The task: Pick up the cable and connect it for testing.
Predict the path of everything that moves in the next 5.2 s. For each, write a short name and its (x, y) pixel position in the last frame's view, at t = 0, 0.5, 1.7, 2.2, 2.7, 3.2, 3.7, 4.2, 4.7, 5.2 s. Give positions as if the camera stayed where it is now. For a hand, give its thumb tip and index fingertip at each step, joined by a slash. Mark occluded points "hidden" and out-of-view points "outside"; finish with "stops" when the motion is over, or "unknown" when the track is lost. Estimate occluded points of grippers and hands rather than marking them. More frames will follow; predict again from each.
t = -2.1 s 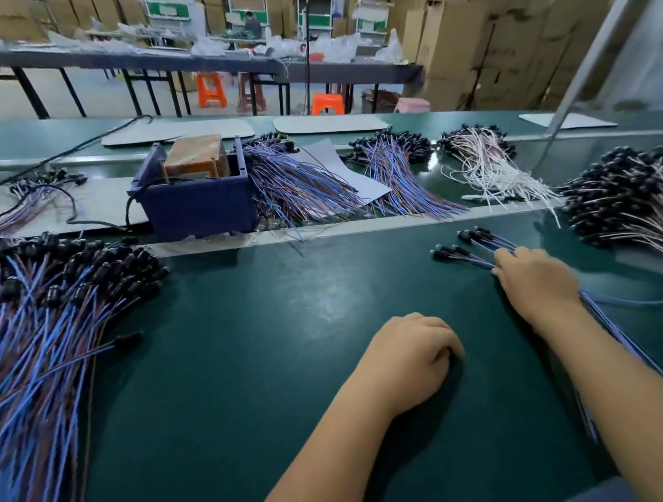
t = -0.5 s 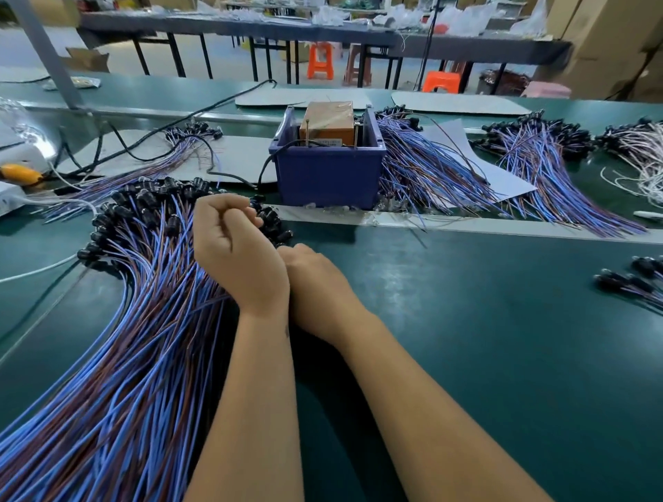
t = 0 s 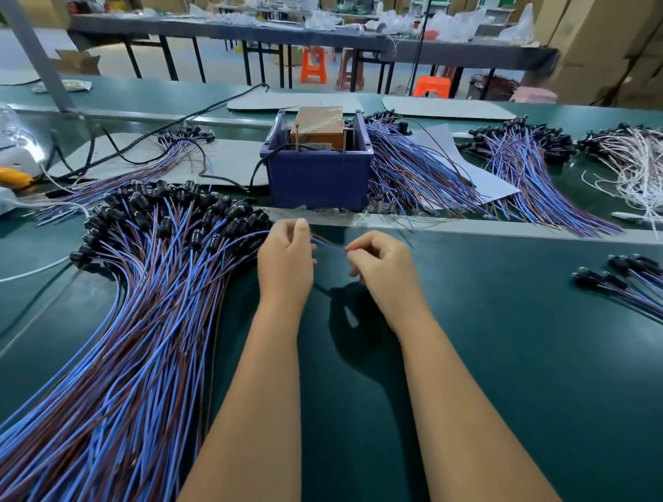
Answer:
blue and brown cable with black bulb socket: (329, 244) (363, 250) (363, 277) (353, 275) (351, 280) (351, 282) stops
left hand: (297, 219)/(312, 231) (381, 262)/(391, 282) (307, 228)/(321, 223) (289, 239)/(302, 220) (279, 243)/(300, 225) (283, 244)/(302, 226) (288, 242)/(307, 225) (294, 241)/(314, 228) (295, 241)/(315, 229) (298, 241)/(321, 232)
right hand: (349, 255)/(345, 257) (361, 233)/(350, 239) (365, 245)/(363, 247) (359, 255)/(357, 231) (353, 258)/(357, 219) (352, 259)/(354, 223) (351, 260)/(350, 222) (350, 260)/(346, 224) (349, 260)/(344, 225) (348, 260)/(341, 227)

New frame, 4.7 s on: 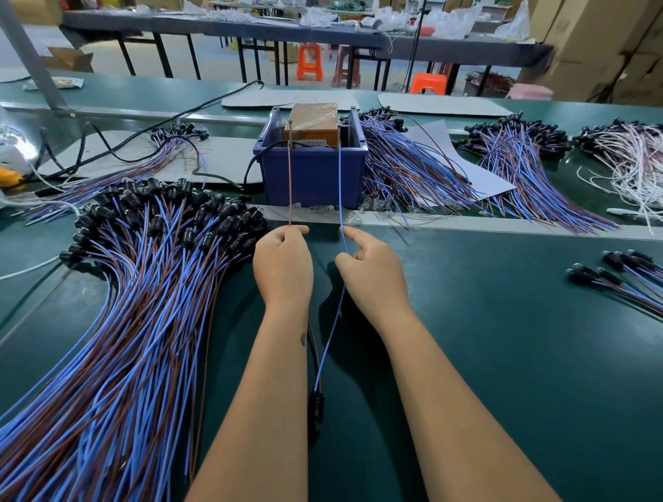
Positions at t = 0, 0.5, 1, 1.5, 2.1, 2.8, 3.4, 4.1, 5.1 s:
blue and brown cable with black bulb socket: (345, 282) (344, 283) (345, 284) (344, 285) (343, 272) (329, 222) (480, 314) outside hidden
left hand: (289, 239)/(309, 227) (292, 239)/(315, 230) (300, 226)/(322, 236) (302, 234)/(324, 239) (333, 218)/(348, 229) (297, 211)/(301, 212) (491, 330)/(496, 327) (620, 370)/(645, 376) (282, 237)/(262, 212)
right hand: (344, 258)/(339, 223) (343, 258)/(336, 224) (345, 258)/(336, 225) (344, 257)/(337, 222) (344, 252)/(343, 241) (351, 218)/(341, 212) (472, 251)/(462, 259) (628, 299)/(647, 278) (333, 260)/(338, 246)

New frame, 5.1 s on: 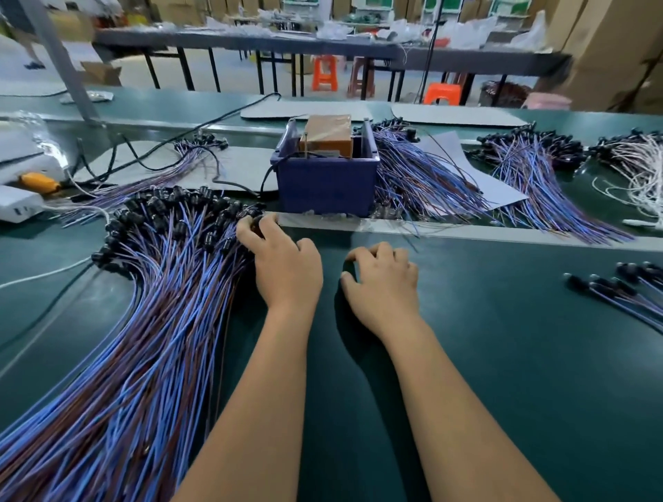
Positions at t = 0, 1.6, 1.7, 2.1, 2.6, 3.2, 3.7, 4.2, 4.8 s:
blue and brown cable with black bulb socket: hidden hidden (376, 233) (362, 292) (348, 288) (341, 286) stops
left hand: (295, 243)/(277, 219) (415, 261)/(419, 313) (365, 219)/(380, 260) (349, 225)/(350, 237) (352, 230)/(365, 221) (304, 237)/(311, 227) (304, 232)/(311, 233) (301, 231)/(307, 233) (298, 226)/(305, 227)

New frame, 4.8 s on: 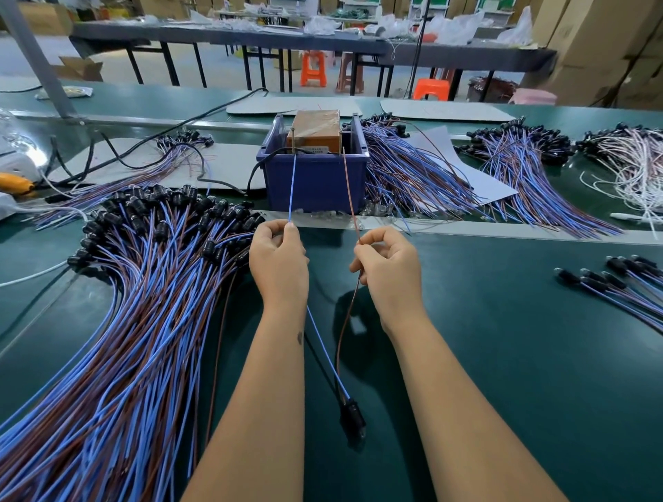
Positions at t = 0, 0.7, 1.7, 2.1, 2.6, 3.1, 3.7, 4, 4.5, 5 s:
blue and brown cable with black bulb socket: (331, 285) (330, 285) (331, 284) (332, 285) (332, 285) (334, 286) (335, 267) (337, 231) (425, 260) (606, 353)
left hand: (286, 225)/(293, 226) (278, 225)/(286, 226) (280, 225)/(287, 226) (279, 225)/(286, 226) (278, 226)/(286, 226) (341, 227)/(358, 232) (314, 222)/(319, 233) (319, 223)/(318, 229) (418, 288)/(418, 289) (588, 394)/(620, 374)
right hand: (361, 250)/(359, 249) (359, 251)/(356, 250) (359, 248)/(356, 246) (365, 248)/(361, 246) (366, 247)/(362, 244) (348, 247)/(350, 246) (316, 269)/(322, 250) (357, 225)/(351, 222) (437, 228)/(424, 246) (564, 276)/(578, 299)

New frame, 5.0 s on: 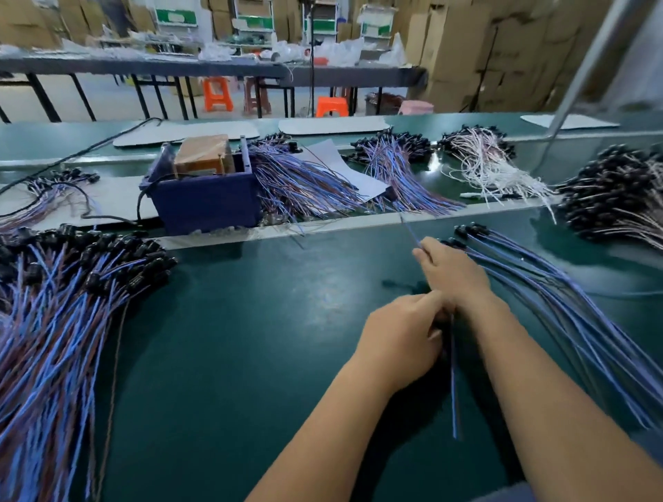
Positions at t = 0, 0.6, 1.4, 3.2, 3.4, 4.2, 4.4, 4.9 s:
blue and brown cable with black bulb socket: (445, 295) (539, 295) hidden hidden hidden hidden hidden hidden
blue and brown cable with black bulb socket: hidden hidden hidden (186, 269) (228, 223) (239, 267) (258, 282) (244, 295)
left hand: (432, 327)/(449, 306) (441, 295)/(456, 299) (211, 262)/(207, 249) (298, 204)/(323, 229) (306, 259)/(315, 282) (220, 237)/(241, 241) (243, 244)/(256, 255) (200, 248)/(225, 245)
right hand: (417, 246)/(428, 260) (444, 257)/(458, 232) (238, 274)/(232, 262) unknown

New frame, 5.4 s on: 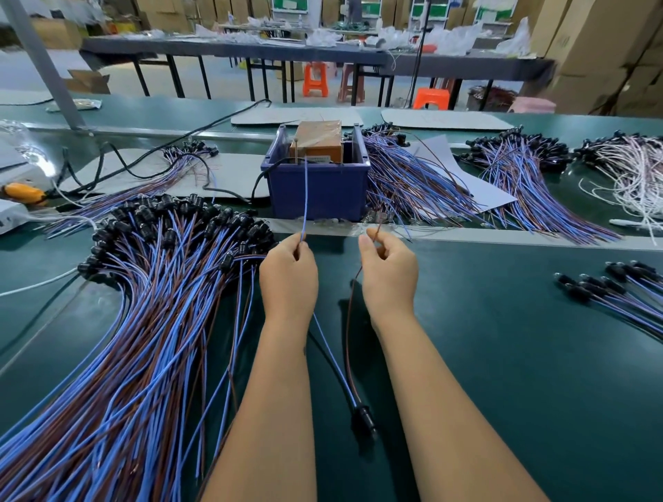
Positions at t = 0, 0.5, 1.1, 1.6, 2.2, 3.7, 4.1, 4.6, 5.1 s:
blue and brown cable with black bulb socket: (331, 295) (328, 290) (329, 290) (328, 290) (329, 289) (335, 290) (323, 243) (434, 263) outside
left hand: (299, 244)/(317, 250) (289, 241)/(301, 227) (295, 242)/(303, 226) (295, 240)/(313, 240) (295, 241)/(313, 235) (327, 232)/(346, 234) (293, 226)/(303, 224) (419, 269)/(420, 274) outside
right hand: (364, 232)/(361, 230) (356, 239)/(361, 267) (356, 238)/(356, 266) (357, 237)/(351, 264) (358, 236)/(345, 255) (330, 247)/(335, 252) (308, 272)/(313, 232) (444, 233)/(425, 241) (640, 273)/(639, 296)

